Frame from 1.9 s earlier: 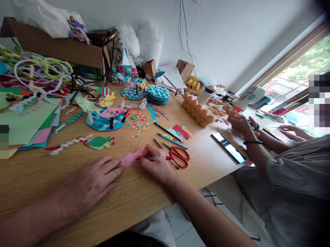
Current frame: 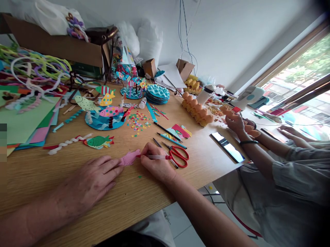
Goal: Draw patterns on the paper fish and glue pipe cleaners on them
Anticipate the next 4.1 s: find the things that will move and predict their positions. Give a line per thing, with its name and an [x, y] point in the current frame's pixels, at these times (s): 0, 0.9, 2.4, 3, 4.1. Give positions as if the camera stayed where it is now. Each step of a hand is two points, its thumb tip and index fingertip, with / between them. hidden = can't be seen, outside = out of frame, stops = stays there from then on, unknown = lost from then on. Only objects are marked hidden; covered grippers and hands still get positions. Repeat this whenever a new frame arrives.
red marker pen: [155, 157] [155, 156] [151, 159] [146, 160] [145, 161]
right hand: [143, 157]/[144, 157] [144, 157]/[145, 157] [135, 159]/[138, 159] [128, 160]/[132, 160] [127, 160]/[131, 160]

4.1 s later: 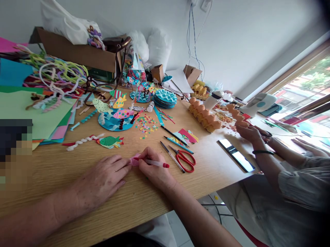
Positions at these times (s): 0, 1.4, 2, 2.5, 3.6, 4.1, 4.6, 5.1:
right hand: [135, 161]/[139, 161] [139, 161]/[142, 161] [141, 159]/[142, 160] [140, 160]/[142, 160] [143, 158]/[144, 159] [142, 160]/[143, 160] [143, 159]/[144, 159] [144, 158]/[144, 158]

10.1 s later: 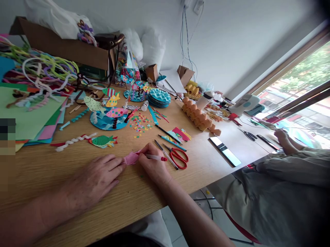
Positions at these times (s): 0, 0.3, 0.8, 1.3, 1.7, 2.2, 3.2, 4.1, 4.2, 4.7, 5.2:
left hand: [113, 172]/[126, 168] [113, 173]/[127, 168] [113, 173]/[127, 168] [113, 172]/[127, 167] [113, 173]/[127, 167] [113, 173]/[127, 167] [113, 173]/[126, 167] [114, 171]/[125, 170] [113, 172]/[125, 171] [112, 173]/[123, 174] [112, 173]/[122, 175]

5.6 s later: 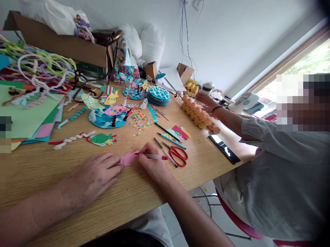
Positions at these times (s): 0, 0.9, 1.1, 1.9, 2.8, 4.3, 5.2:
red marker pen: [152, 156] [159, 156] [152, 163] [144, 165] stops
left hand: [112, 171]/[121, 174] [114, 171]/[124, 170] stops
right hand: [140, 155]/[141, 156] [145, 155]/[145, 156] [138, 162]/[138, 161] [129, 162]/[131, 163] [130, 163]/[132, 165] [133, 165]/[133, 166] [133, 164]/[133, 166]

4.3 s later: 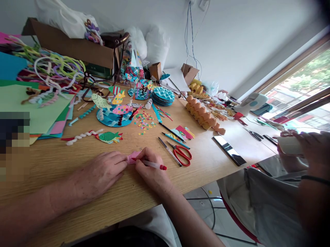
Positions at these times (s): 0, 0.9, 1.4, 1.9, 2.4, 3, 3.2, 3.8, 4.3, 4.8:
red marker pen: [150, 164] [151, 164] [151, 164] [152, 165] [151, 165] [154, 164] [152, 165] [152, 166] [156, 160] [153, 162]

